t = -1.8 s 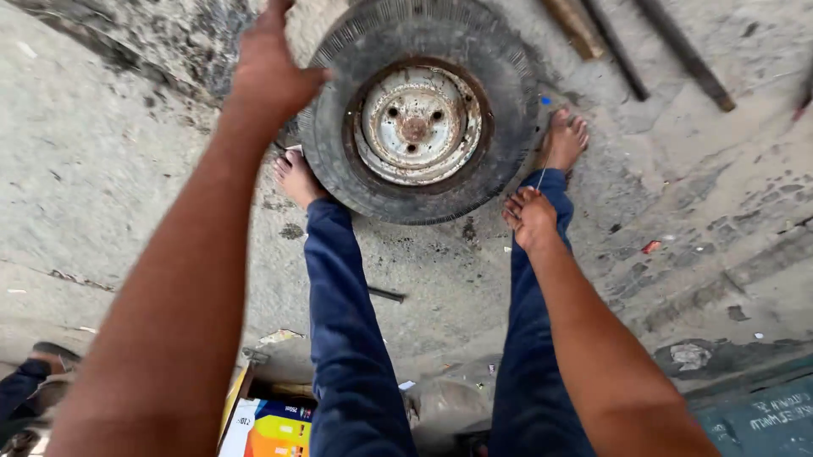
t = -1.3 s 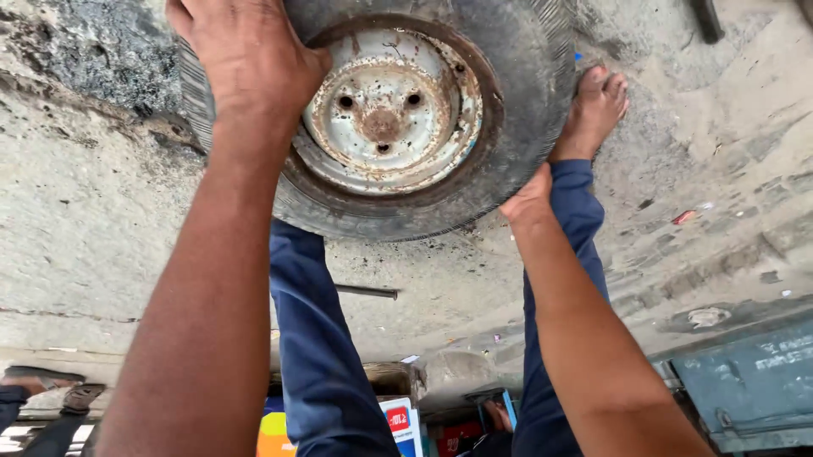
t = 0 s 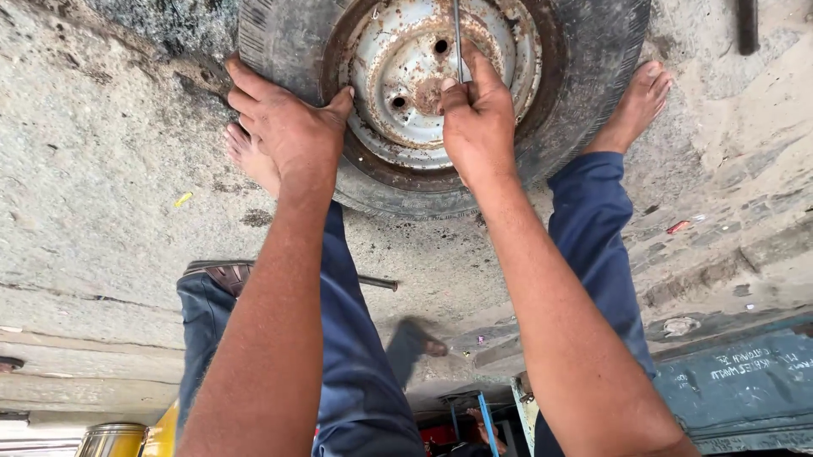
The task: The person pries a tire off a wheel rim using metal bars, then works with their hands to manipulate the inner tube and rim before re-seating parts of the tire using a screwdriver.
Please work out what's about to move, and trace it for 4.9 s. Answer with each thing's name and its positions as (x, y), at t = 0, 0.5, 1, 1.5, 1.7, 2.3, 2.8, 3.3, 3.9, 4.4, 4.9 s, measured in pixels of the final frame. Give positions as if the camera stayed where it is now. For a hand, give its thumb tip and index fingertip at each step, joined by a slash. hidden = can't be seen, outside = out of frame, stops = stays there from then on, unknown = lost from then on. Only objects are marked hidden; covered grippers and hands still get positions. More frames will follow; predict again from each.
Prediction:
black tire on rusty rim: (441, 70) (440, 76) (438, 82) (433, 80) (440, 77) (450, 51) (450, 43) (494, 56) (489, 82) (498, 80) (485, 82)
red-handled screwdriver: (460, 70) (468, 61) (491, 49) (485, 53) (484, 49) (514, 45) (514, 45) (514, 45) (514, 45) (500, 57) (445, 70)
left hand: (348, 96)/(219, 65) (345, 101)/(219, 71) (348, 103)/(222, 72) (344, 105)/(213, 75) (347, 105)/(218, 72) (340, 106)/(225, 43) (155, 115)/(86, 71) (391, 86)/outside (396, 54)/outside (394, 46)/outside (392, 44)/outside
right hand: (447, 94)/(463, 42) (457, 86)/(457, 37) (496, 62)/(509, 70) (490, 57)/(499, 52) (494, 58)/(500, 46) (667, 218)/(698, 191) (661, 333)/(673, 321) (678, 52)/(667, 43) (632, 113)/(593, 100) (539, 92)/(553, 45) (477, 80)/(482, 76)

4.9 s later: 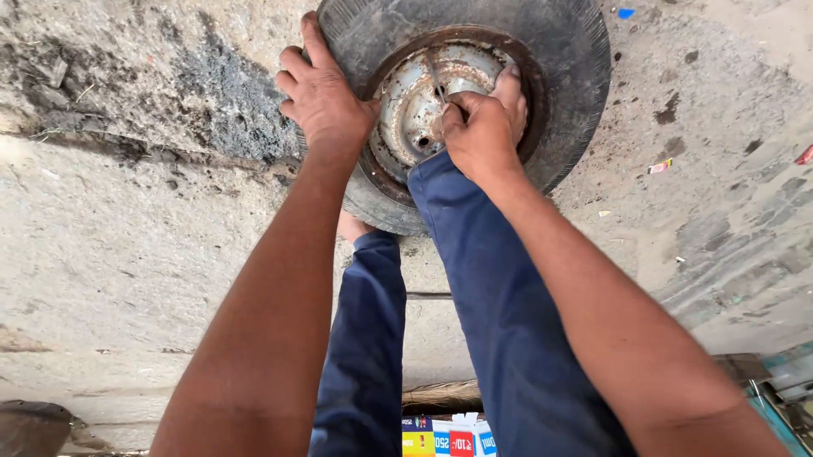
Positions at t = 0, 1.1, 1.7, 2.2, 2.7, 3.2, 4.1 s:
black tire on rusty rim: (457, 107) (456, 100) (463, 96) (459, 89) (462, 100) (458, 95) (473, 112)
red-handled screwdriver: (442, 99) (432, 75) (419, 80) (417, 82) (448, 82) (475, 59) (365, 99)
left hand: (379, 106)/(301, 13) (380, 102)/(298, 12) (382, 98)/(303, 9) (374, 110)/(286, 33) (378, 132)/(280, 82) (377, 125)/(281, 75) (388, 96)/(306, 25)
right hand: (451, 107)/(455, 102) (438, 70)/(428, 73) (419, 79)/(409, 94) (417, 79)/(414, 98) (443, 80)/(447, 99) (471, 67)/(492, 70) (383, 121)/(382, 110)

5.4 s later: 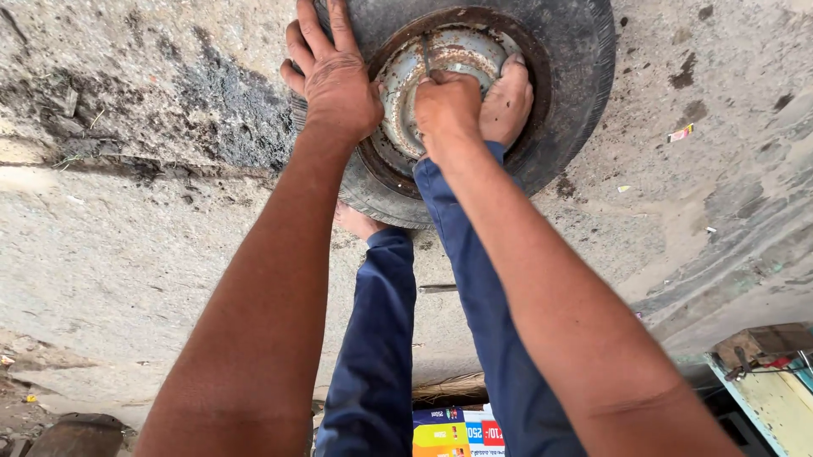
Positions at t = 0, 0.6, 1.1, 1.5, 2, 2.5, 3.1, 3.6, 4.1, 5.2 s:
red-handled screwdriver: (428, 75) (443, 72) (457, 71) (456, 64) (456, 67) (443, 112) (428, 94) (441, 79) (439, 83) (449, 75)
left hand: (374, 86)/outside (365, 107)/outside (364, 98)/outside (355, 94)/outside (398, 7)/outside (381, 37)/outside (391, 34)/outside (383, 36)/outside stops
right hand: (419, 77)/(414, 82) (444, 102)/(457, 85) (457, 77)/(460, 85) (461, 75)/(472, 83) (460, 73)/(472, 80) (448, 115)/(453, 110) (426, 103)/(423, 115) (436, 116)/(446, 101) (438, 88)/(445, 100) (448, 97)/(465, 84)

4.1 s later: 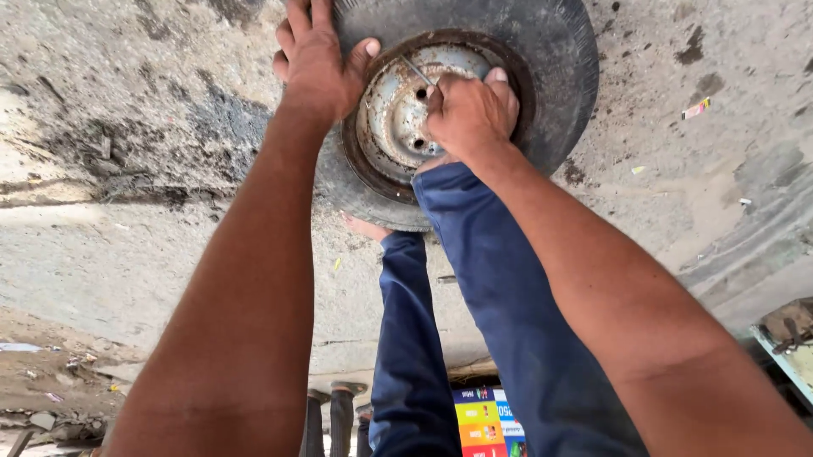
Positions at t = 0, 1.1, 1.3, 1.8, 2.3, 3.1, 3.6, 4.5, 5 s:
red-handled screwdriver: (436, 88) (447, 78) (456, 85) (458, 63) (464, 66) (453, 82) (458, 70) (459, 74) (447, 78)
left hand: (370, 50)/outside (373, 47)/outside (368, 54)/(328, 0) (367, 39)/outside (366, 38)/outside (362, 47)/outside (362, 45)/outside (368, 44)/outside (368, 46)/outside
right hand: (434, 92)/(444, 103) (448, 99)/(464, 85) (462, 98)/(479, 85) (471, 74)/(477, 69) (476, 81)/(477, 73) (479, 89)/(467, 114) (484, 88)/(482, 77) (488, 71)/(484, 72) (488, 78)/(468, 87)

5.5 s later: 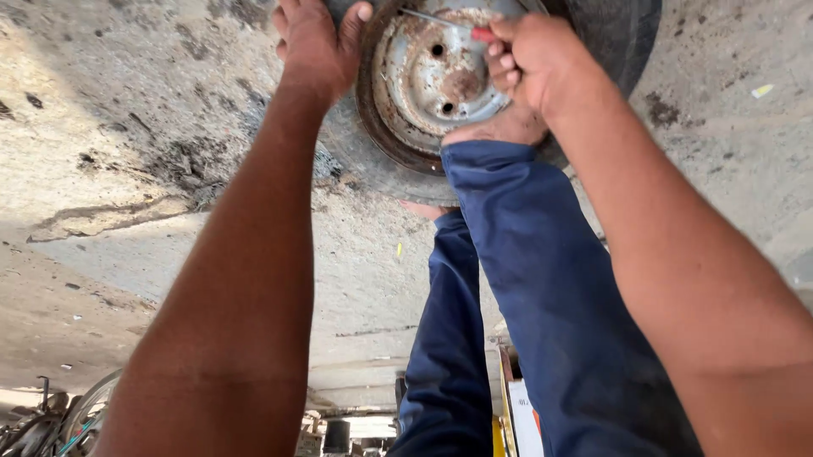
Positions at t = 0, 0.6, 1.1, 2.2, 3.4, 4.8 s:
black tire on rusty rim: (470, 61) (458, 62) (451, 64) (450, 65) (450, 65) (445, 55)
red-handled screwdriver: (465, 29) (451, 29) (447, 27) (443, 40) (441, 29) (445, 10)
left hand: (368, 17)/outside (355, 21)/outside (348, 22)/outside (354, 16)/outside (338, 25)/outside (344, 8)/outside
right hand: (492, 17)/(477, 33) (486, 26)/(492, 49) (472, 26)/(487, 0) (463, 47)/(475, 43) (454, 26)/(461, 31) outside/(480, 8)

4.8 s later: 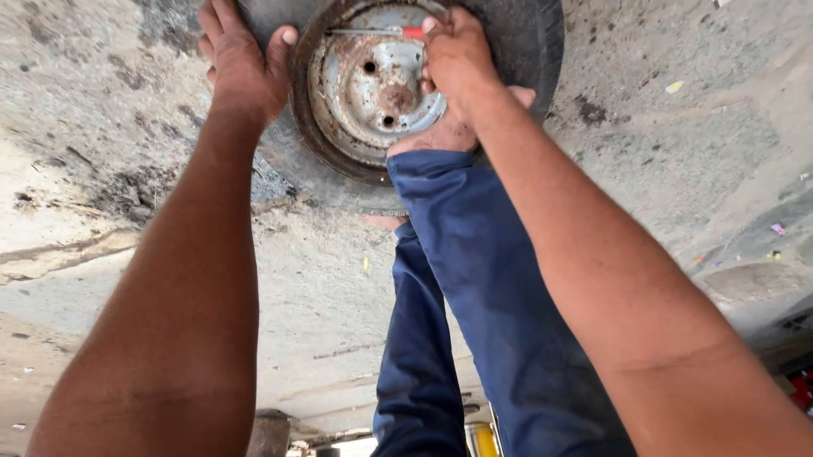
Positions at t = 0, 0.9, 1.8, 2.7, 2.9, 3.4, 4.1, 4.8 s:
red-handled screwdriver: (391, 32) (392, 33) (384, 44) (378, 44) (389, 50) (389, 45) (388, 33) (376, 69)
right hand: (425, 17)/(424, 28) (416, 24)/(426, 21) (419, 30)/(420, 66) (389, 46)/(403, 33) (427, 34)/(428, 67) (431, 32)/(435, 50) (427, 44)/(423, 29) (374, 70)/(398, 93)

